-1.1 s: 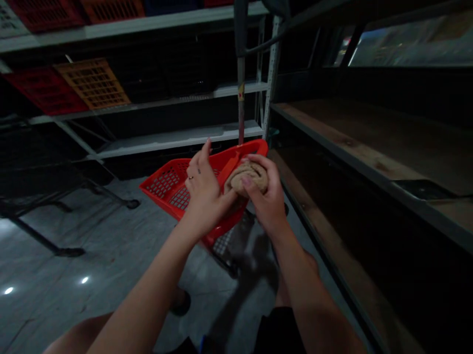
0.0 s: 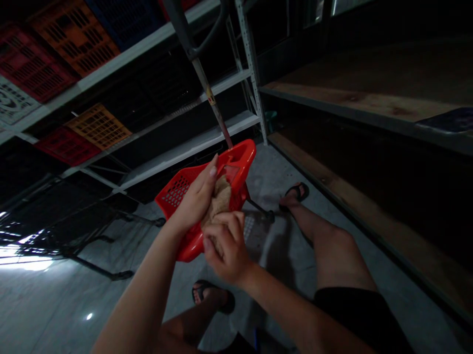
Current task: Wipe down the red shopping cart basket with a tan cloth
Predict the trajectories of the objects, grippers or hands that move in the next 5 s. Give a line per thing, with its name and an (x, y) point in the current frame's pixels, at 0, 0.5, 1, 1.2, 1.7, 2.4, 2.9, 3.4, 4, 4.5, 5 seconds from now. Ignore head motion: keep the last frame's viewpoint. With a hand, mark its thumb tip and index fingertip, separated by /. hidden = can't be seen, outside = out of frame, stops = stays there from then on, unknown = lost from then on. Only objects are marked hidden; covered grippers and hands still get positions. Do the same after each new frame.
red shopping cart: (203, 200) (207, 197) (200, 210) (198, 214) (192, 206) (194, 197) (203, 202) (213, 192) (213, 188) (199, 214) (199, 207)
tan cloth: (220, 202) (236, 150) (213, 208) (221, 188) (214, 183) (215, 180) (225, 195) (235, 160) (216, 173) (228, 196) (230, 206)
left hand: (215, 173)/(221, 163) (214, 178)/(221, 163) (207, 184)/(211, 171) (202, 205)/(198, 184) (198, 202)/(202, 188) (164, 203)/(173, 201) (183, 196)/(189, 198) (193, 198)/(194, 209) (213, 176)/(203, 166) (222, 198)/(217, 195) (223, 210)/(234, 208)
right hand: (214, 226)/(209, 224) (234, 143)/(242, 144) (201, 231)/(202, 231) (225, 190)/(218, 187) (205, 197)/(200, 198) (221, 165)/(221, 173) (192, 195)/(183, 181) (242, 165)/(236, 161) (229, 182)/(221, 175) (222, 179)/(211, 167) (225, 220)/(253, 229)

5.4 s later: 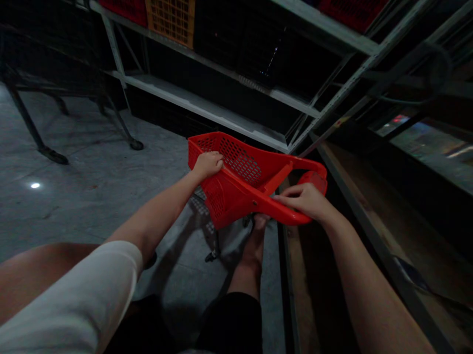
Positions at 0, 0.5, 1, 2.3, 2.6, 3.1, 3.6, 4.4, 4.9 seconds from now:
red shopping cart: (240, 179) (235, 172) (238, 169) (239, 165) (243, 175) (238, 174) (235, 171) (238, 173) (229, 161)
tan cloth: hidden hidden hidden (197, 189) (218, 227) (217, 183) (225, 199) (238, 227) (220, 174)
left hand: (226, 162)/(223, 162) (235, 173)/(232, 172) (185, 180)/(185, 182) (193, 183)/(195, 185) (211, 227)/(215, 223) (214, 178)/(216, 181) unknown
right hand: (275, 194)/(279, 204) (261, 172)/(265, 180) (261, 166)/(261, 176) (208, 197)/(210, 206) (230, 226)/(231, 235) (240, 218)/(240, 222) (242, 218)/(241, 223) (258, 222)/(257, 225) (256, 201)/(253, 203)

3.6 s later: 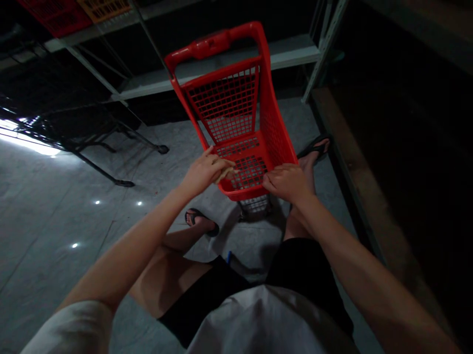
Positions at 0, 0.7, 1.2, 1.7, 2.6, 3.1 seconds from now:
red shopping cart: (236, 128) (239, 128) (226, 121) (200, 125) (185, 141) (168, 154)
tan cloth: (237, 164) (261, 188) (223, 140) (215, 141) (185, 168) (163, 176)
right hand: (265, 175)/(268, 180) (287, 173)/(289, 176) (279, 150)/(278, 154) (224, 151)/(233, 155) (220, 163)/(226, 168) (161, 173)/(165, 169)

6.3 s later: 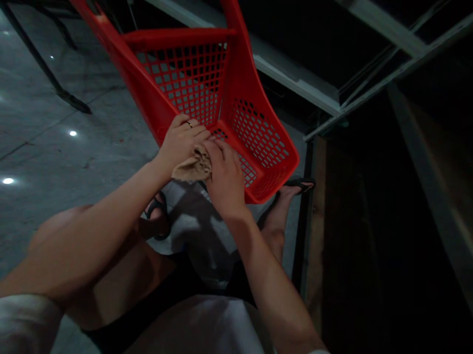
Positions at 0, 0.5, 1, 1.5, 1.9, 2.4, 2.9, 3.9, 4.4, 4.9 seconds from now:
red shopping cart: (214, 110) (217, 116) (200, 109) (186, 88) (183, 90) (186, 88) (176, 78) (157, 76) (195, 88) (248, 119)
tan cloth: (194, 167) (240, 199) (244, 196) (201, 195) (258, 160) (247, 165) (228, 165) (216, 112) (189, 156) (296, 142)
left hand: (213, 140)/(207, 142) (218, 140)/(212, 146) (223, 146)/(215, 154) (218, 150)/(209, 156) (216, 166)/(207, 165) (212, 165)/(199, 172) (186, 136)/(175, 146) (163, 153)/(159, 158) (184, 151)/(177, 157) (209, 163)/(206, 162)
right hand: (209, 166)/(198, 147) (242, 198)/(235, 187) (244, 203)/(235, 195) (210, 188)/(198, 179) (259, 162)/(250, 152) (250, 167)/(243, 159) (227, 168)/(225, 152) (213, 112)/(206, 108) (190, 159)/(179, 147) (293, 145)/(290, 131)

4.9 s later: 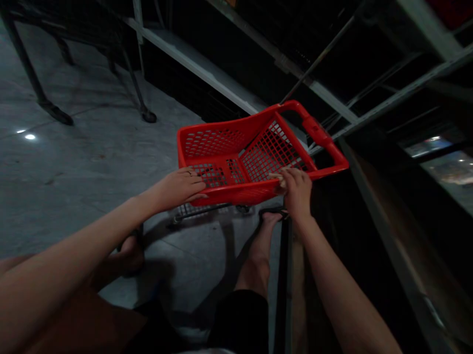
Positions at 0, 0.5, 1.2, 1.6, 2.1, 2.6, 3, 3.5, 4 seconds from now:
red shopping cart: (244, 159) (265, 175) (265, 178) (260, 178) (264, 179) (272, 175) (277, 176) (283, 177) (275, 179)
tan cloth: (281, 180) (258, 202) (252, 187) (248, 196) (293, 194) (224, 186) (240, 195) (295, 200) (285, 202)
left hand: (207, 195)/(202, 192) (214, 196)/(211, 194) (212, 193)/(208, 189) (203, 188)/(200, 180) (210, 179)/(202, 171) (210, 193)/(203, 189) (227, 207)/(213, 203) (236, 212)/(219, 215) (224, 218)/(207, 225)
right hand: (279, 182)/(276, 171) (262, 204)/(256, 190) (237, 197)/(237, 188) (258, 196)/(253, 192) (286, 200)/(285, 189) (229, 198)/(220, 188) (247, 208)/(245, 197) (288, 201)/(292, 199) (294, 207)/(289, 202)

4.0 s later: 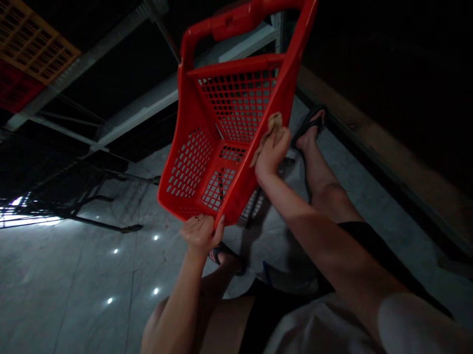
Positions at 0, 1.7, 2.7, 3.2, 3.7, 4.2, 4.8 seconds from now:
red shopping cart: (228, 136) (195, 151) (177, 154) (155, 164) (144, 178) (143, 174) (143, 180)
tan cloth: (271, 134) hidden (273, 177) (233, 220) (241, 157) (233, 176) (235, 200)
left hand: (220, 215)/(214, 231) (188, 223)/(189, 212) (225, 218)/(218, 217) (225, 210)/(224, 213) (219, 216)/(220, 216) (217, 208)/(217, 211) (224, 192)/(222, 195)

